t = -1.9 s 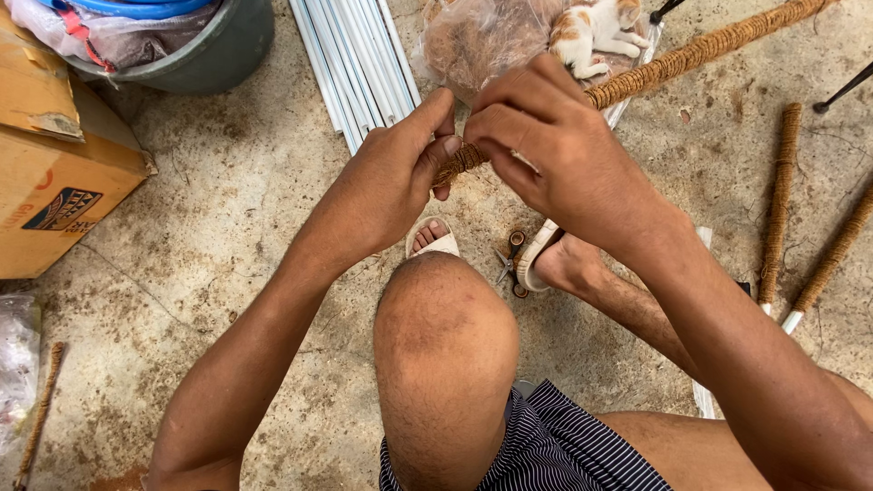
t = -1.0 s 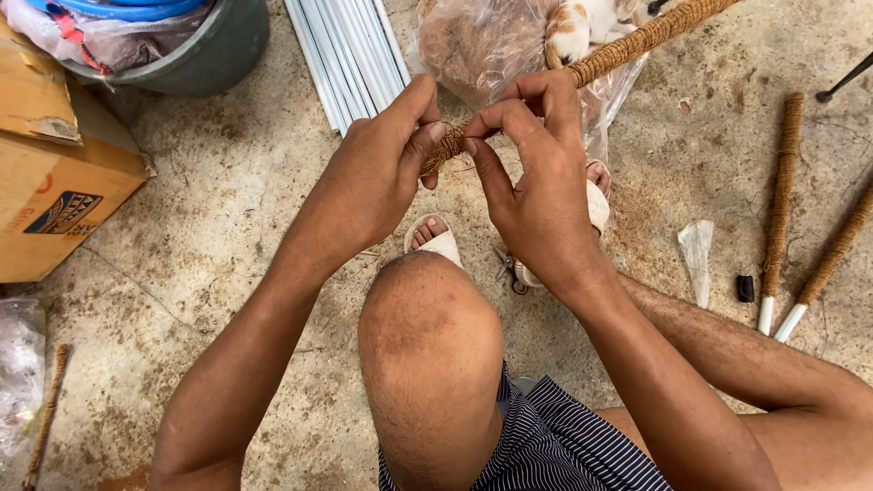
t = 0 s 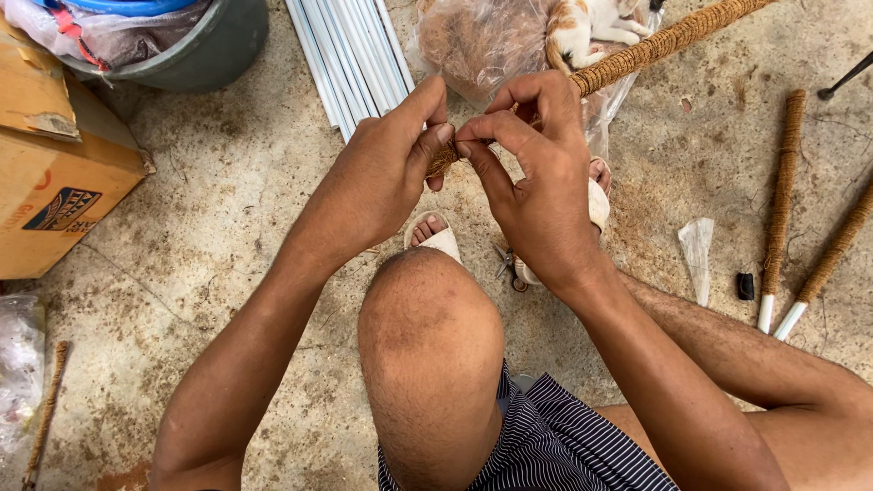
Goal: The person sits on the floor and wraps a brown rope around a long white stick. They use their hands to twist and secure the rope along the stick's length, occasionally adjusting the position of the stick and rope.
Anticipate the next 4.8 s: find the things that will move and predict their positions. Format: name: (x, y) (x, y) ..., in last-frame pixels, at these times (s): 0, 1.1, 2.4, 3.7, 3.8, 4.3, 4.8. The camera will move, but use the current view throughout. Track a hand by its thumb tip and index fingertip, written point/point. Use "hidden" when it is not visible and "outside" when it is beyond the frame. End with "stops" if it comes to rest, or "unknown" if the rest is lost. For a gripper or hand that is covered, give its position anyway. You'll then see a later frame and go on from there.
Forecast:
long white stick wrapped in brown coir and twine: (600, 74) (619, 94) (557, 81) (604, 76) (609, 78) (602, 74) (593, 75)
left hand: (449, 135)/(446, 138) (455, 142)/(455, 144) (434, 126)/(428, 129) (443, 132)/(437, 141) stops
right hand: (459, 146)/(463, 139) (468, 156)/(477, 144) (482, 190)/(482, 175) (490, 131)/(483, 124) (485, 135)/(479, 127) (465, 137)/(460, 132) (464, 125)/(459, 118)

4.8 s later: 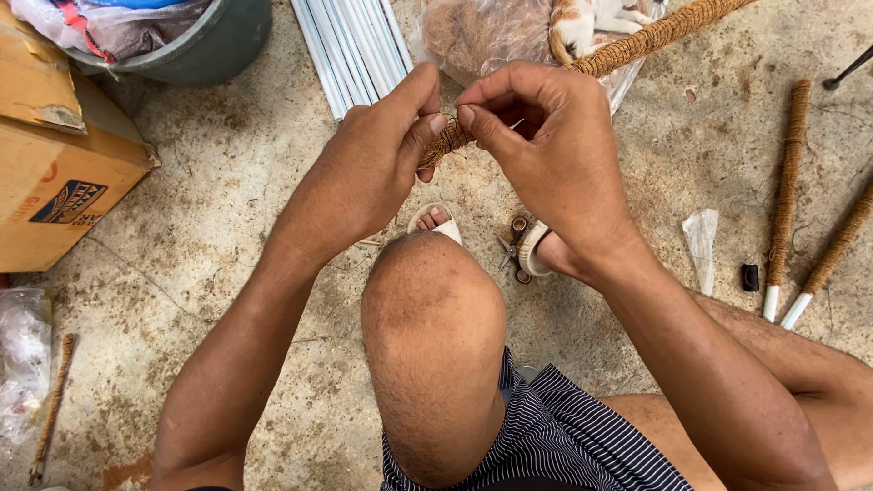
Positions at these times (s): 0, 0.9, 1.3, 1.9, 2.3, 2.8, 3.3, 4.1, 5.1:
long white stick wrapped in brown coir and twine: (595, 64) (596, 63) (583, 73) (573, 64) (525, 69) (532, 65) (546, 64) (529, 51) (673, 121)
left hand: (442, 123)/(436, 131) (441, 117)/(442, 118) (440, 124)/(446, 125) (438, 116)/(435, 119) (432, 107)/(426, 113) (441, 106)/(435, 112) (457, 109)/(457, 111) (429, 100)/(420, 117) (502, 154)/(495, 134)
right hand: (465, 117)/(461, 110) (464, 157)/(466, 124) (441, 150)/(455, 144) (473, 171)/(483, 166) (498, 137)/(504, 145) (474, 149)/(490, 195) (496, 157)/(536, 218) (520, 211)/(544, 256) (481, 84)/(537, 94)

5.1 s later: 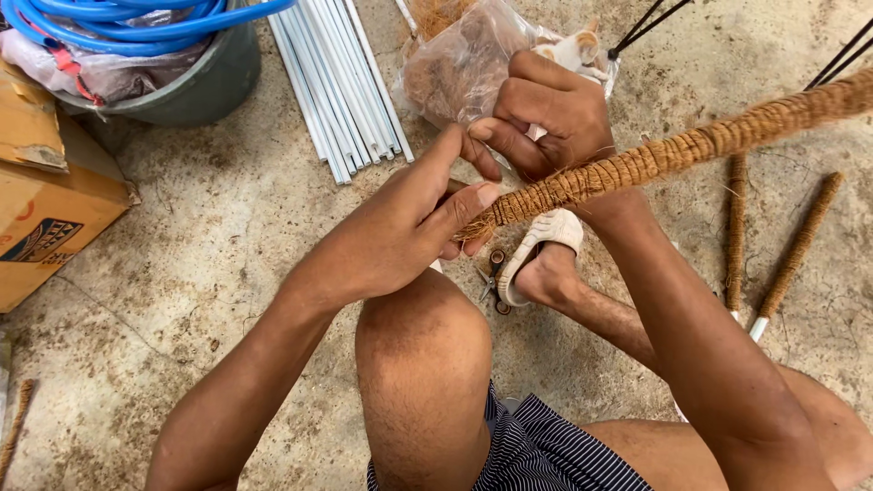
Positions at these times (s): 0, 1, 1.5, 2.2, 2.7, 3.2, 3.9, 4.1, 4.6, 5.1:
long white stick wrapped in brown coir and twine: (641, 164) (624, 117) (688, 165) (619, 99) (769, 257) (775, 217) (708, 230) (689, 240) (654, 249) (647, 283)
left hand: (495, 189)/(487, 170) (475, 176)/(468, 174) (499, 210)/(498, 180) (448, 174)/(451, 161) (471, 269)/(485, 256) (531, 234)/(530, 228) (515, 276)/(515, 279) (505, 289)/(514, 278) (489, 286)/(517, 263) (515, 267)/(533, 254)
right hand: (473, 125)/(521, 135) (498, 176)/(490, 174) (478, 77)/(479, 84) (495, 230)/(474, 209) (529, 292)/(522, 262) (590, 263)/(581, 263) (538, 334)/(533, 306) (525, 341)/(518, 318) (531, 321)/(527, 298) (539, 283)/(544, 266)

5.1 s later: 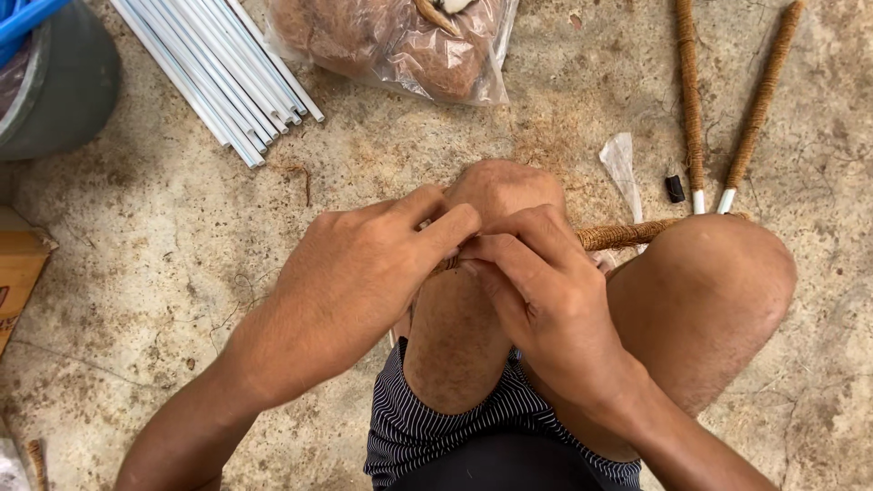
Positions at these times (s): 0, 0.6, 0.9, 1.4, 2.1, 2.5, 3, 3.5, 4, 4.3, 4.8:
long white stick wrapped in brown coir and twine: (597, 239) (602, 230) (604, 228) (591, 222) (560, 250) (565, 250) (560, 255) (557, 256) (562, 246) (563, 252) (553, 260)
left hand: (442, 254)/(461, 230) (458, 281)/(447, 270) (454, 290)/(443, 286) (473, 327)/(466, 323) (526, 365)/(530, 326) (535, 361)/(547, 325) (511, 347)/(517, 298) (509, 362)/(515, 290) (600, 407)/(637, 347) (566, 402)/(601, 338) (526, 366)/(529, 352)
right hand: (473, 267)/(470, 249) (465, 284)/(470, 266) (469, 294)/(481, 274) (481, 328)/(496, 313) (520, 359)/(535, 349) (522, 358)/(541, 347) (532, 372)/(543, 346) (545, 390)/(547, 360) (553, 408)/(559, 357) (544, 381)/(553, 352) (534, 364)/(555, 349)

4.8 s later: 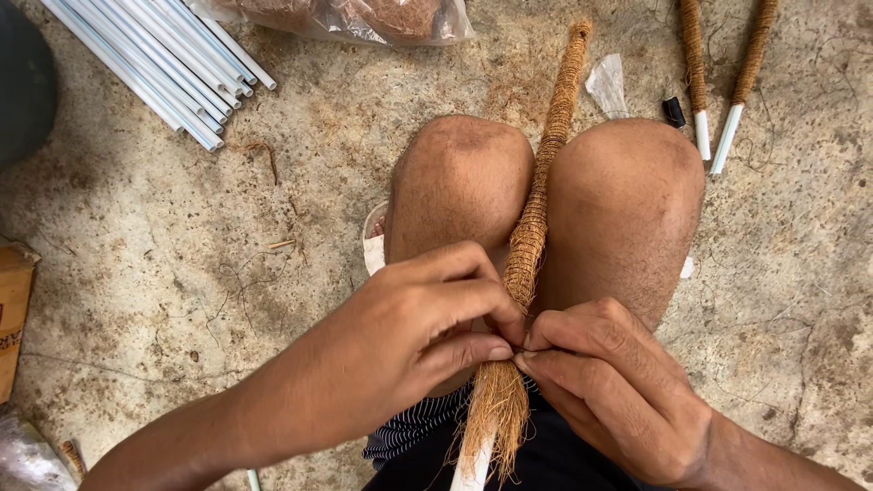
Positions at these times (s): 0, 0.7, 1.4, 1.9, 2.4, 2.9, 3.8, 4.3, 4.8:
left hand: (506, 367)/(510, 348) (508, 368)/(514, 335) (499, 351)/(503, 325) (497, 347)/(492, 325) (501, 338)/(493, 319) (501, 337)/(484, 315) (501, 334)/(483, 318) (496, 329)/(484, 314) (503, 342)/(492, 322)
right hand: (517, 361)/(537, 346) (530, 380)/(535, 356) (505, 345)/(517, 333) (509, 334)/(534, 322) (512, 330)/(528, 318) (514, 327)/(524, 310) (508, 338)/(522, 315) (527, 362)/(524, 321) (526, 362)/(519, 324)

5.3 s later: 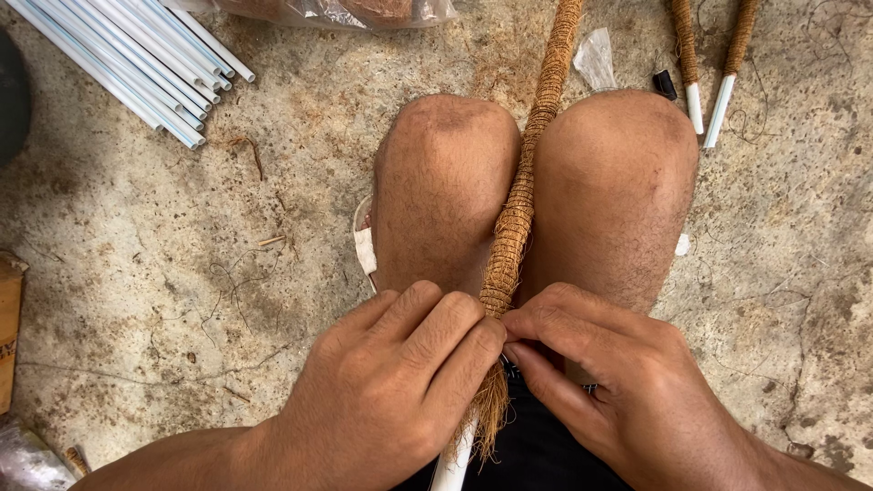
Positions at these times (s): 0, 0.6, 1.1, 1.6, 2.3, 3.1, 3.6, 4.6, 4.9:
long white stick wrapped in brown coir and twine: (511, 232) (512, 231) (515, 230) (513, 230) (512, 229) (517, 228) (513, 230) (499, 226) (490, 230)
left hand: (486, 353)/(487, 321) (476, 334)/(476, 316) (501, 359)/(490, 327) (499, 343)/(486, 332) (503, 337)/(491, 320) (500, 341)/(497, 316) (500, 340)/(505, 317) (459, 327)/(508, 305) (464, 341)/(508, 312)
right hand: (514, 364)/(501, 331) (515, 365)/(509, 344) (514, 346)/(512, 323) (517, 334)/(519, 314) (514, 339)/(524, 322) (509, 338)/(517, 319) (511, 334)/(515, 314) (570, 355)/(554, 391) (526, 355)/(516, 349)

